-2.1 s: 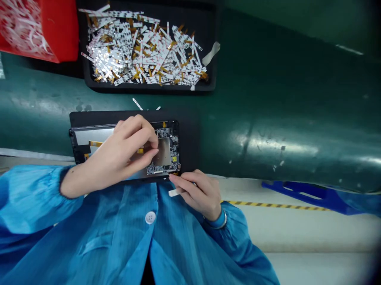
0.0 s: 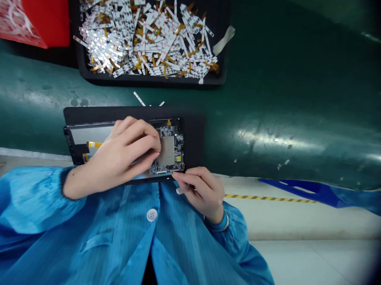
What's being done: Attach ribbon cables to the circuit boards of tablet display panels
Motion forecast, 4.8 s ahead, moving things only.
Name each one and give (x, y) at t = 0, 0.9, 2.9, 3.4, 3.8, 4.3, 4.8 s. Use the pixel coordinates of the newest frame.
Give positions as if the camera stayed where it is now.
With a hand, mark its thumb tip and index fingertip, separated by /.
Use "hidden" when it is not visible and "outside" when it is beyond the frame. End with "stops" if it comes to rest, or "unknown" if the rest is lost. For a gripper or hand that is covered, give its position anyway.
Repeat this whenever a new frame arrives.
metal tweezers: (187, 188) (189, 186) hidden hidden hidden hidden (186, 116)
tablet display panel on black foam pad: hidden hidden hidden hidden (91, 133) (107, 156) (118, 156)
white ribbon cable with amber tab: (139, 99) (139, 99) (139, 99) (139, 99) (144, 100) (153, 101) (166, 103)
left hand: (157, 153)/(158, 153) (159, 168)/(167, 165) unknown

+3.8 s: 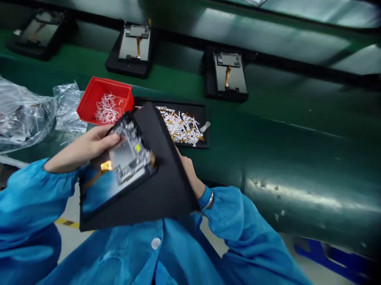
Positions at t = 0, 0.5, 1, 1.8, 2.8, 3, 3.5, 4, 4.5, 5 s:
metal tweezers: hidden hidden (186, 167) (180, 161) (172, 157) (168, 159) (168, 151) (175, 145) (178, 142) (178, 142)
tablet display panel on black foam pad: (125, 169) (134, 186) (139, 188) stops
white ribbon cable with amber tab: (163, 154) (168, 157) (176, 161) (166, 164) (158, 157) (152, 159) (155, 157) (156, 157) (157, 158) (159, 158)
right hand: (160, 160)/(157, 156) (178, 163)/(176, 164) (178, 166)/(179, 173) (165, 163)/(168, 163) (164, 156)/(159, 158) (163, 157)/(157, 160) (160, 156)/(156, 156) (170, 138)/(173, 147) (166, 146)/(171, 142) (167, 145)/(175, 142)

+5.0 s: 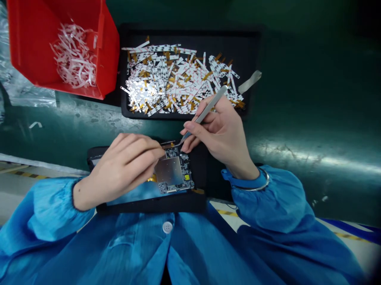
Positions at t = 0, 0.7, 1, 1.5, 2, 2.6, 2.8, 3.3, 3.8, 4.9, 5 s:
metal tweezers: (203, 115) (203, 118) (202, 120) (201, 122) (200, 123) (220, 202) (215, 208) (195, 215) (195, 218) (191, 214) (191, 212)
tablet display panel on black foam pad: (144, 176) (144, 176) (143, 175) (143, 175) (142, 178) (141, 169) stops
left hand: (158, 162)/(165, 153) (158, 164)/(170, 152) (157, 162)/(170, 147) (156, 162)/(169, 149) (155, 165)/(169, 154) (179, 187)/(175, 175) (184, 185)/(178, 178) (167, 181)/(167, 184) stops
right hand: (183, 124)/(196, 115) (179, 129)/(196, 121) (181, 127)/(200, 120) (181, 129)/(199, 120) (179, 128)/(196, 120) (207, 197)/(211, 195) (197, 198)/(194, 200) (192, 199)/(179, 201) (192, 199)/(180, 201) (194, 198)/(182, 198) (192, 197)/(183, 196)

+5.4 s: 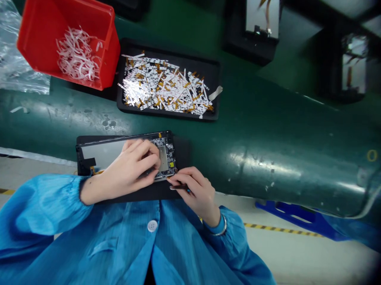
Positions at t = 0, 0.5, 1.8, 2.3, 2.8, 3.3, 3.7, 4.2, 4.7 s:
metal tweezers: (180, 187) (180, 185) (234, 162) (288, 59) (296, 68) (308, 81) hidden hidden hidden
tablet display panel on black foam pad: (127, 162) (126, 162) hidden (134, 177) (189, 59) outside outside stops
tablet display panel on black foam pad: (260, 21) (260, 21) (260, 21) (260, 21) outside hidden (136, 74) (137, 168) (137, 166)
left hand: (157, 168)/(156, 169) (157, 172)/(165, 174) unknown
right hand: (172, 180)/(170, 180) (175, 177)/(171, 179) (224, 155)/(221, 151) (295, 33)/(305, 38) outside/(299, 6) outside/(349, 46) (216, 120)/(199, 124) (157, 103)/(160, 104) (165, 103)/(165, 102)

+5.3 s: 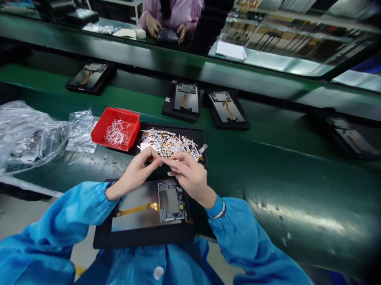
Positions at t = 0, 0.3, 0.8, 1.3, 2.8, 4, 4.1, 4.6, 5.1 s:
metal tweezers: (175, 173) (175, 171) (188, 168) (187, 175) (196, 160) (192, 163) (192, 164) (193, 162) (197, 165)
white ribbon cable with amber tab: (163, 159) (164, 159) (170, 165) (170, 177) stops
left hand: (166, 159)/(159, 164) (162, 158)/(160, 164) (149, 152)/(145, 158) (131, 147)/(125, 152) (146, 145)/(151, 140) (165, 191)/(175, 185) (166, 191)/(175, 184) (165, 193)/(174, 184) (166, 194)/(175, 186)
right hand: (173, 165)/(159, 164) (166, 168)/(161, 157) (176, 166)/(170, 166) (174, 175)/(172, 176) (187, 161)/(192, 164) (182, 166)/(190, 164) (181, 166)/(190, 164) (182, 167)/(191, 164) (187, 166)/(194, 167)

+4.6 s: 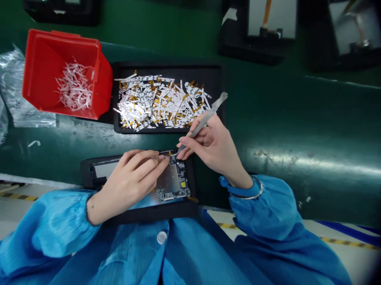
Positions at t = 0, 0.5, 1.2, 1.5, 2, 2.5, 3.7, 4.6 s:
metal tweezers: (198, 128) (205, 133) (207, 217) (194, 218) (197, 209) (190, 212) (192, 217) hidden
left hand: (158, 173)/(169, 161) (158, 176)/(170, 163) (182, 190)/(178, 187) (172, 185)/(170, 186) (167, 197)/(176, 194) (168, 202)/(179, 199) (123, 163)/(122, 143) unknown
right hand: (178, 139)/(193, 132) (187, 138)/(199, 137) (192, 204)/(189, 206) (188, 204)/(182, 205) (187, 204)/(184, 206) (183, 206)/(182, 205) (188, 201)/(185, 205) outside

